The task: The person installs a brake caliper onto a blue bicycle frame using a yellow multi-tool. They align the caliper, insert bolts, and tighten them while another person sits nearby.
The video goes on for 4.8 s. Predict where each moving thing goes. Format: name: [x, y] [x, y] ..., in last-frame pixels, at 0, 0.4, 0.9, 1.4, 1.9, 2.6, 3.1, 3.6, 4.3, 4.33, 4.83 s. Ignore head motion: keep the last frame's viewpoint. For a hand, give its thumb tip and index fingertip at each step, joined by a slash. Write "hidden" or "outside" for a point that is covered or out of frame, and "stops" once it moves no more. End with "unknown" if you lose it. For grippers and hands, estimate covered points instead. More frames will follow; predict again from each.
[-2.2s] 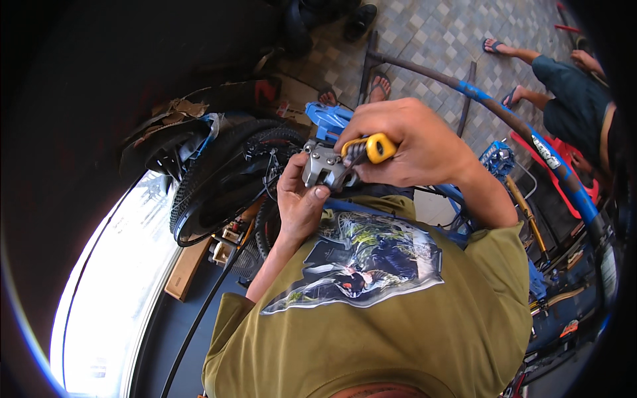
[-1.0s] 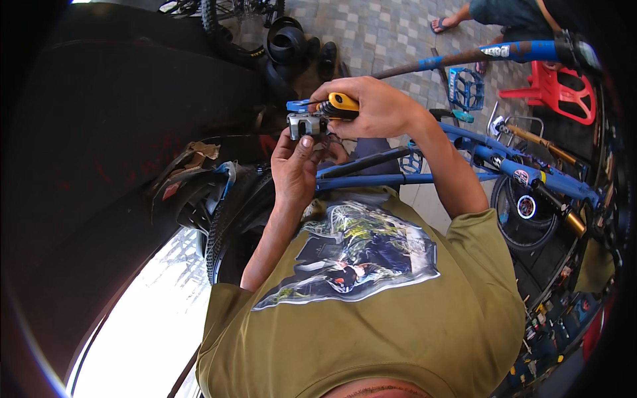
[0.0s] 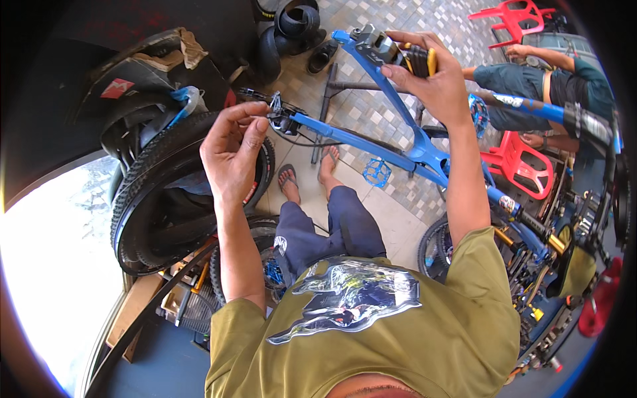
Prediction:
yellow folding multi-tool: [418, 61] [430, 50] [401, 31] hidden hidden hidden [408, 27] [426, 36] [408, 30] [405, 30] [383, 28]
silver brake caliper: [374, 45] [373, 48] [367, 48] [424, 30] [420, 22] [412, 24] [370, 27] [355, 56] [360, 68] [359, 68] [363, 64]
thin silver bolt: hidden hidden hidden hidden hidden hidden hidden [389, 36] [381, 47] [379, 47] [370, 49]
left hand: [264, 118]/[258, 103] [299, 134]/[295, 115] [307, 145]/[306, 133] [295, 190]/[295, 183] [334, 216]/[336, 209] [330, 203]/[332, 195] [342, 215]/[346, 202] [357, 147]/[343, 123] [340, 86]/[341, 76] [339, 86]/[340, 76] [334, 80]/[333, 81]
right hand: [385, 71]/[392, 37] [398, 43]/[397, 40] [376, 34]/[377, 33] [425, 11]/[426, 16] [404, 34]/[412, 37] [405, 35]/[411, 38] [390, 32]/[397, 40] [405, 29]/[403, 31] [388, 45]/[395, 43] [387, 45]/[394, 43] [378, 46]/[379, 38]

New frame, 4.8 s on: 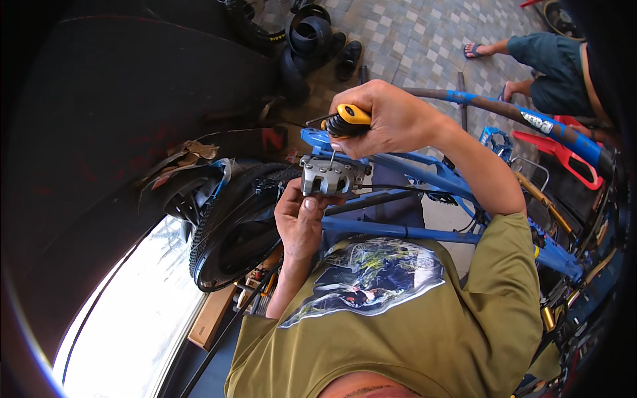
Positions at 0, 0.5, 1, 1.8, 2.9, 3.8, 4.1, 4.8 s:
yellow folding multi-tool: [346, 119] [340, 140] [366, 140] [384, 66] [365, 73] [357, 72] [361, 53] [347, 71]
left hand: [307, 198]/[317, 179] [294, 201]/[314, 176] [292, 182]/[307, 185] [354, 123]/[356, 114] [343, 132]/[342, 124] [343, 128]/[340, 109] [391, 101]/[369, 65] [389, 85]/[376, 84]
right hand: [342, 151]/[343, 138] [333, 167]/[333, 152] [366, 160]/[356, 142] [385, 51]/[381, 1] [373, 51]/[354, 16] [341, 57]/[353, 25] [329, 51]/[362, 20] [352, 35]/[337, 17]

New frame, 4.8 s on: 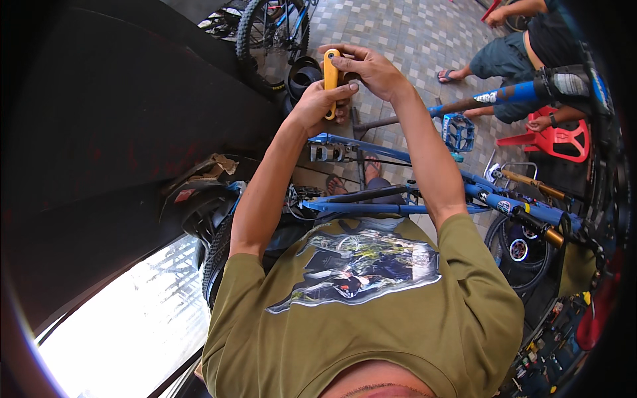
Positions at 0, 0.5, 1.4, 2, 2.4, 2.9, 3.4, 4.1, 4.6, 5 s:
yellow folding multi-tool: [331, 84] [340, 76] [340, 80] [336, 84] [344, 79] [336, 84] [337, 84] [336, 82] [340, 83] [332, 81]
left hand: [358, 87]/[351, 91] [358, 89]/[349, 90] [355, 89]/[345, 84] [346, 86]/[343, 82] [359, 101]/[333, 87] [339, 85]/[343, 91] [340, 86]/[351, 93] [334, 79]/[348, 89] [340, 82]/[345, 88] [341, 83]/[348, 94]
right hand: [331, 59]/[322, 52] [338, 59]/[330, 56] [329, 60]/[338, 52] [324, 60]/[320, 56] [323, 64]/[335, 63] [332, 61]/[332, 55] [345, 60]/[334, 53] [339, 56]/[332, 48] [334, 57]/[330, 47] [327, 61]/[322, 54]

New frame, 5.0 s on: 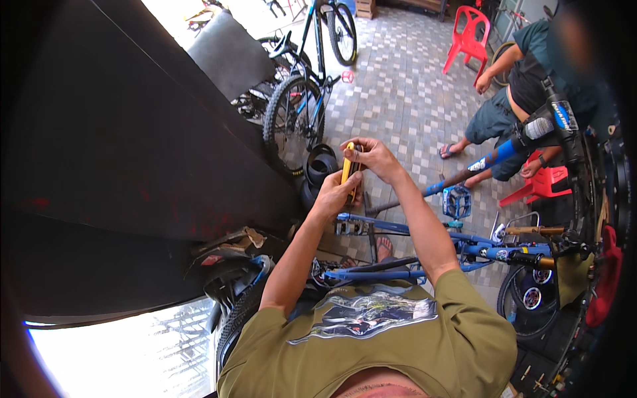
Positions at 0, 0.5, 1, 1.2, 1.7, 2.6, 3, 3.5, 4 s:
yellow folding multi-tool: [350, 169] [350, 167] [351, 170] [354, 170] [387, 148] [489, 355] [494, 377] [538, 368] [582, 317]
left hand: [357, 171]/[363, 180] [365, 177]/[361, 183] [367, 183]/[361, 185] [369, 184]/[363, 183] [366, 185]/[346, 155] [477, 360]/[474, 346] [489, 380]/[491, 368] [546, 356]/[552, 350] [555, 337]/[556, 329]
right hand: [346, 152]/[341, 146] [343, 149]/[339, 148] [341, 151]/[343, 149] [344, 151]/[345, 148] [400, 121]/[394, 110] [494, 362]/[499, 357] [491, 382]/[495, 377] [534, 370]/[537, 369] [579, 322]/[581, 323]

